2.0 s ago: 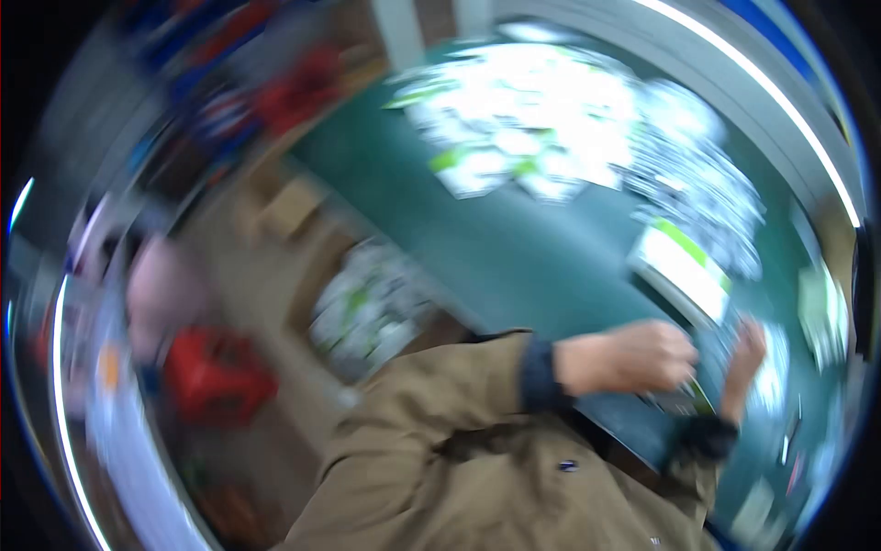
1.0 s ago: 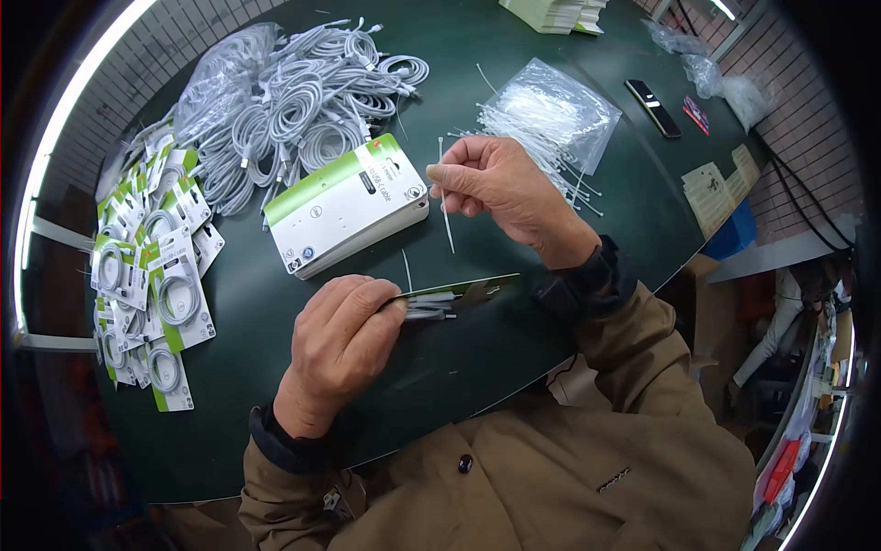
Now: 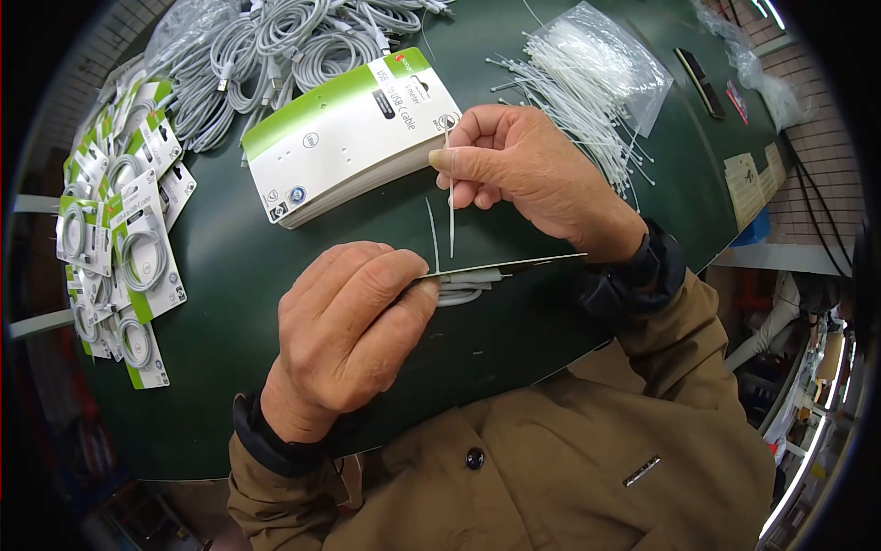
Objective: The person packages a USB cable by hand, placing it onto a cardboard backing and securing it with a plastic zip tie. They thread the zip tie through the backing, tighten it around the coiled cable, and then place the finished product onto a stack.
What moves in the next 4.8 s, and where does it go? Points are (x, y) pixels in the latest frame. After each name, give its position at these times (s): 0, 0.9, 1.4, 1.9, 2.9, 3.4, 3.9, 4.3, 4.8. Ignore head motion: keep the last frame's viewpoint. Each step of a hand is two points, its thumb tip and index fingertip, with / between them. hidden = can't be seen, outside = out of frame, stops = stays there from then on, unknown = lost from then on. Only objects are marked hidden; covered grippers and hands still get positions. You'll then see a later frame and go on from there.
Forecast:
green and white cardboard backing card: (489, 266) (495, 262) (494, 260) (498, 281) (367, 255) (390, 299) (403, 303) stops
coiled white USB cable: (458, 288) (462, 285) (463, 283) (471, 303) (379, 286) (382, 284) (397, 284) stops
white plastic zip tie: (450, 190) (443, 203) (449, 282) (484, 292) (391, 245) (335, 218) (353, 210) stops
left hand: (424, 303)/(419, 285) (422, 291)/(419, 285) (416, 290)/(415, 287) (430, 314)/(409, 318) (332, 267)/(326, 241) (353, 260)/(355, 246) (366, 267)/(367, 250) (369, 267)/(369, 251) (376, 269)/(375, 253)
right hand: (439, 156)/(446, 164) (430, 178)/(439, 185) (432, 199)/(432, 220) (454, 218)/(451, 212) (384, 222)/(376, 207) (355, 242)/(352, 222) (354, 225)/(367, 212) (360, 214)/(370, 208) (350, 227)/(370, 210)

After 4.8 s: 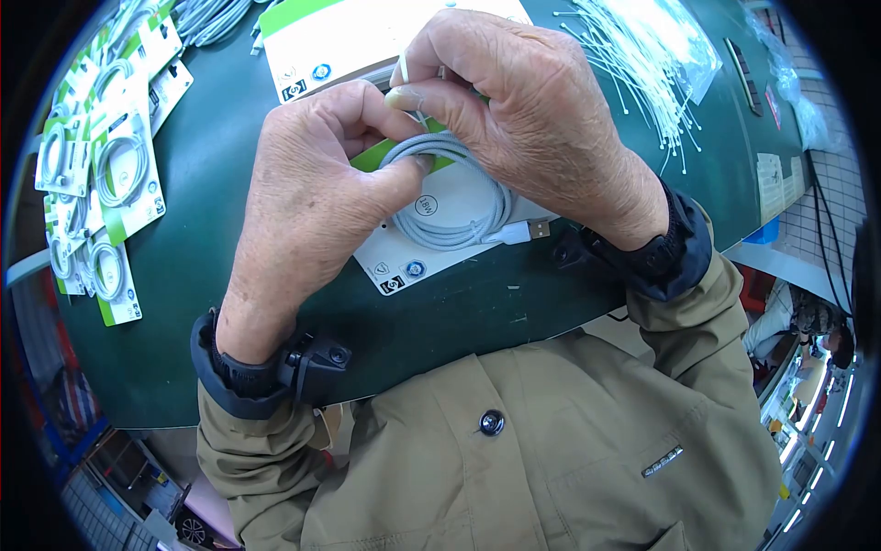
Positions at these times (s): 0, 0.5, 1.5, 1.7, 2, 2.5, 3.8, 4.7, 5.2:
green and white cardboard backing card: (450, 214) (453, 215) (438, 198) (440, 196) (436, 190) (435, 189) (431, 188) (472, 161) (491, 164)
coiled white USB cable: (447, 191) (452, 196) (426, 184) (428, 184) (426, 183) (424, 184) (423, 185) (431, 181) (442, 187)
white plastic zip tie: (406, 80) (406, 76) (447, 195) (450, 165) (451, 140) (437, 142) (428, 140) (401, 132) (405, 139)
left hand: (415, 166)/(416, 147) (419, 169)/(426, 144) (394, 157)/(409, 132) (395, 158)/(414, 132) (395, 157)/(414, 129) (387, 157)/(409, 128) (384, 159)/(408, 132) (372, 153)/(404, 110) (380, 156)/(412, 109)
right hand: (399, 99)/(432, 81) (413, 103)/(426, 81) (468, 181)/(437, 158) (472, 157)/(451, 142) (470, 145)/(469, 136) (455, 157)/(478, 167) (455, 177)/(472, 186) (538, 18)/(535, 3) (495, 201)/(437, 97)

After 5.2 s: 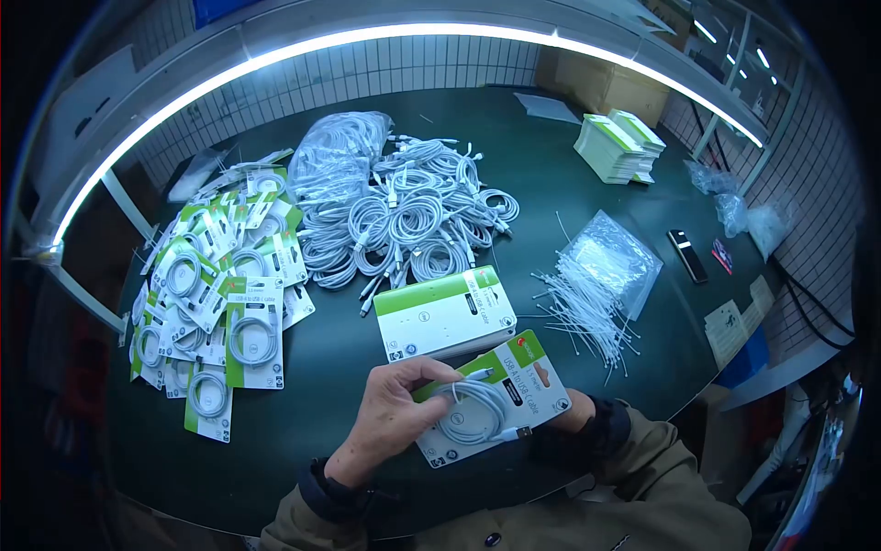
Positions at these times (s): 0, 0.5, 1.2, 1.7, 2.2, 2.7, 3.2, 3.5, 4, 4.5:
green and white cardboard backing card: (489, 402) (497, 413) (511, 418) (475, 356) (464, 360) (461, 374) (466, 365) (465, 368) (436, 331) (444, 351)
coiled white USB cable: (469, 412) (478, 423) (492, 425) (457, 380) (461, 381) (458, 392) (465, 387) (465, 388) (440, 356) (449, 375)
white plastic zip tie: (456, 393) (478, 374) (478, 385) hidden hidden hidden hidden hidden (421, 339) hidden
left hand: (445, 398)/(459, 380) (458, 412)/(476, 388) (477, 432)/(494, 408) (438, 374)/(441, 334) (450, 372)/(431, 324) (450, 377)/(443, 348) (457, 371)/(446, 346) (457, 372)/(445, 350) (421, 350)/(401, 327) (444, 351)/(433, 327)
right hand: (493, 418)/(467, 369) (488, 381)/(491, 368) (492, 373)/(492, 371) (525, 309)/(511, 301) (475, 372)/(475, 349) (471, 373)/(464, 357) (476, 368)/(470, 352) (475, 365)/(478, 354) (487, 334)/(501, 287) (475, 345)/(449, 346)

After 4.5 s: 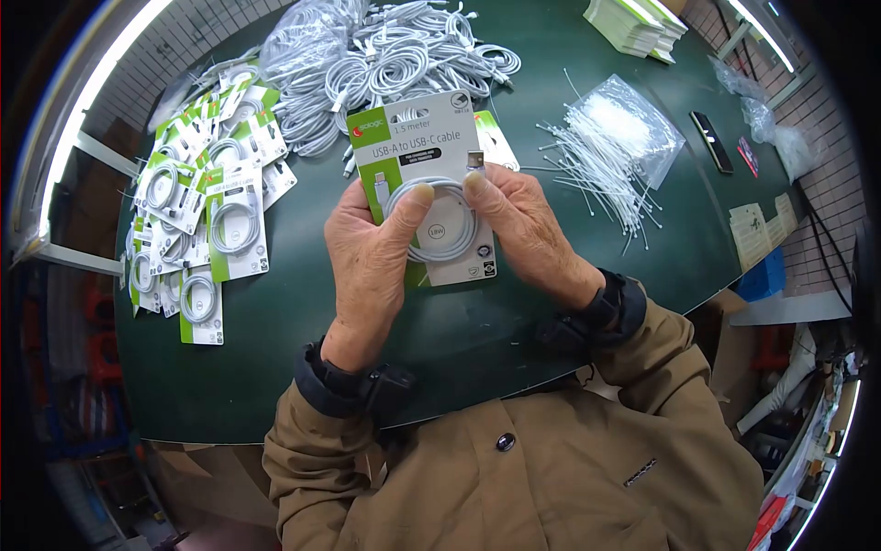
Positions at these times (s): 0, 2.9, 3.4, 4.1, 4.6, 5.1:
green and white cardboard backing card: (425, 191) hidden hidden (533, 134) (466, 128) (387, 159)
coiled white USB cable: (434, 220) hidden hidden hidden (453, 131) (398, 173)

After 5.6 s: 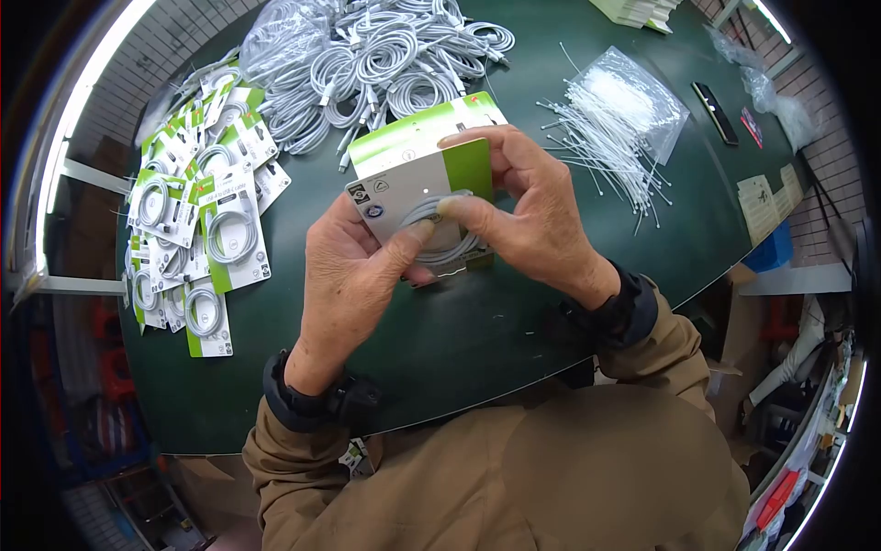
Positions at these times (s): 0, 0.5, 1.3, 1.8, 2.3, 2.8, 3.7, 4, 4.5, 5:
green and white cardboard backing card: (424, 209) (427, 208) (433, 205) (372, 227) (330, 186) (318, 193) (322, 214) (321, 214) (320, 212) (313, 235)
white plastic zip tie: hidden hidden (569, 143) (543, 133) (470, 153) (426, 149) (407, 227) (400, 227) (398, 217) (381, 261)
left hand: (423, 219)/(414, 189) (400, 218)/(396, 197) (410, 227)/(407, 198) (365, 246)/(362, 216) (339, 208)/(332, 187) (340, 218)/(318, 206) (361, 240)/(331, 228) (364, 244)/(333, 231) (365, 247)/(334, 234) (348, 278)/(343, 266)
right hand: (450, 205)/(452, 145) (519, 137)/(521, 115) (598, 147)/(601, 144) (540, 111)/(530, 106) (462, 128)/(441, 123) (413, 151)/(413, 142) (385, 246)/(381, 216) (381, 242)/(375, 222) (381, 237)/(370, 220) (385, 270)/(366, 264)

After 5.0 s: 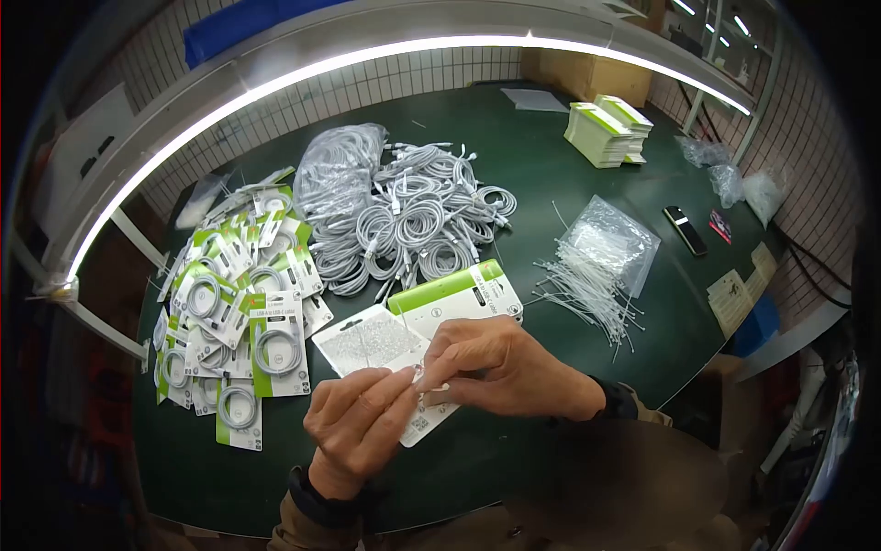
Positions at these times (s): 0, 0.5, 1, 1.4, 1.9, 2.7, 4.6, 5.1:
green and white cardboard backing card: (388, 369) (437, 374) (428, 369) (431, 362) (416, 351) (412, 353) (437, 369) (437, 370)
coiled white USB cable: hidden (447, 399) (431, 372) (438, 374) (428, 361) (426, 359) (441, 376) (441, 376)
white plastic zip tie: (435, 390) (431, 332) (433, 351) (435, 364) (426, 371) (424, 376) (443, 358) (441, 356)
left hand: (408, 399)/(410, 391) (417, 382)/(414, 367) (391, 337)/(399, 318) (424, 363)/(410, 329) (403, 351)/(392, 327) (402, 349)/(392, 325) (429, 360)/(419, 335) (429, 361)/(420, 336)
right hand: (436, 396)/(427, 391) (479, 320)/(468, 299) (448, 369)/(433, 364) (449, 361)/(448, 356) (446, 394)/(441, 382) (426, 418)/(441, 398) (470, 380)/(447, 365) (464, 379)/(445, 364)

